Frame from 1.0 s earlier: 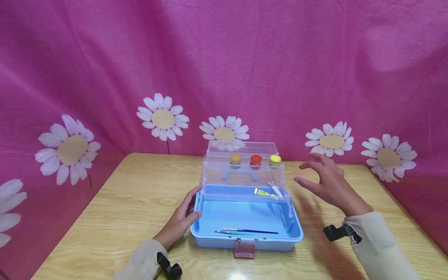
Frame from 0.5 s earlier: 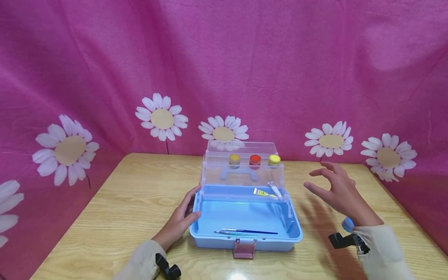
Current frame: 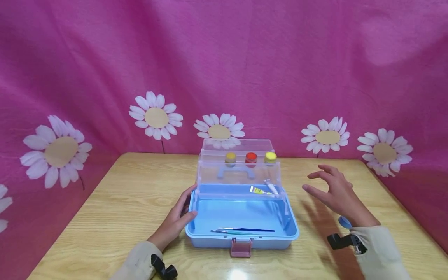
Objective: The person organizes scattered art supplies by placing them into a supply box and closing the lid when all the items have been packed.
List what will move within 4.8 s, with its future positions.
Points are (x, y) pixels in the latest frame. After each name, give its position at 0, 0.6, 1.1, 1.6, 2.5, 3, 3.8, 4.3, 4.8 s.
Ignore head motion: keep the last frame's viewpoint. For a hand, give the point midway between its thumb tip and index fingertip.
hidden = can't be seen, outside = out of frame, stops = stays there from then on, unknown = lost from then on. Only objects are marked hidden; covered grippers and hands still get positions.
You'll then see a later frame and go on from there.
small blue paint jar: (345, 222) (345, 222) (345, 222) (345, 222) (345, 222) (345, 222) (347, 220) (345, 219) (342, 212)
right hand: (306, 181) (313, 180) (323, 184) (331, 195) (342, 207) (344, 214) stops

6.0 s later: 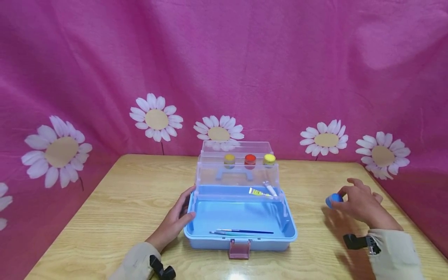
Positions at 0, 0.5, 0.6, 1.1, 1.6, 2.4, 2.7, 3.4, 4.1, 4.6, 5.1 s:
small blue paint jar: (334, 201) (327, 195) (324, 194) (315, 186) (303, 175) (277, 159) (267, 155) (247, 148) (230, 147) (220, 152) (214, 157)
right hand: (331, 199) (325, 194) (322, 193) (314, 185) (302, 175) (278, 160) (269, 156) (249, 150) (231, 149) (222, 152) (215, 157)

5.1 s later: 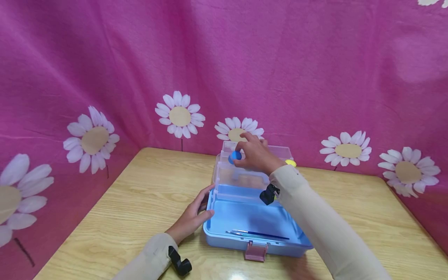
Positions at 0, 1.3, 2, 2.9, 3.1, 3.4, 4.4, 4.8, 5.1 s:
left hand: (217, 194) (217, 194) (217, 194) (218, 194) (218, 194) (218, 194) (218, 192) (215, 187) (208, 179)
right hand: (236, 158) (234, 161) (234, 161) (247, 155) (255, 154) (269, 156) (288, 161) (297, 160) (305, 162)

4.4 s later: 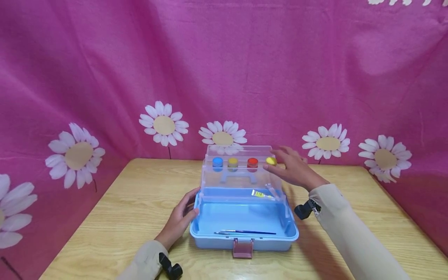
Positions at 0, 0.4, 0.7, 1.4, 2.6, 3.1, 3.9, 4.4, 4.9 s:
left hand: (203, 195) (201, 190) (194, 182) (195, 173) (198, 167) (202, 170) (207, 174) stops
right hand: (268, 159) (277, 157) (286, 158) (290, 164) (290, 166) (287, 168) (278, 176) stops

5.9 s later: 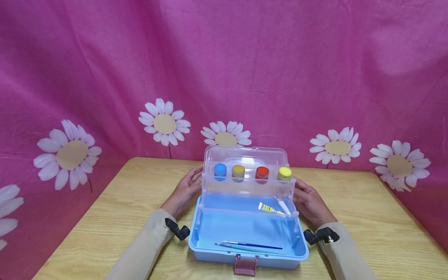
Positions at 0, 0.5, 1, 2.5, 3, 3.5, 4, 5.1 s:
blue supply box with clear hinged lid: (248, 211) (249, 209) (248, 210) (250, 211) (250, 212) (251, 212) (252, 208) (251, 200)
left hand: (209, 172) (208, 169) (208, 166) (202, 157) (204, 159) (206, 159) (207, 158) (208, 162)
right hand: (288, 178) (291, 174) (293, 173) (300, 164) (302, 161) (302, 162) (303, 162) (301, 170)

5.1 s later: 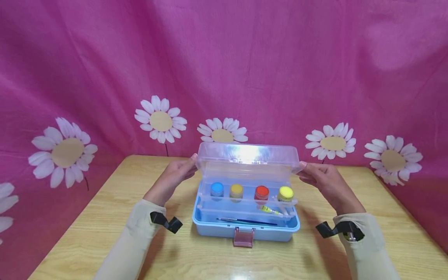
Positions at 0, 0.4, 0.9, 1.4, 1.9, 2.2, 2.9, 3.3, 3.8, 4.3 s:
left hand: (204, 159) (204, 162) (203, 158) (207, 162) (208, 166) (208, 167) (208, 169) (208, 170) stops
right hand: (296, 166) (295, 166) (293, 166) (290, 169) (290, 170) (289, 171) (290, 171) (289, 173) stops

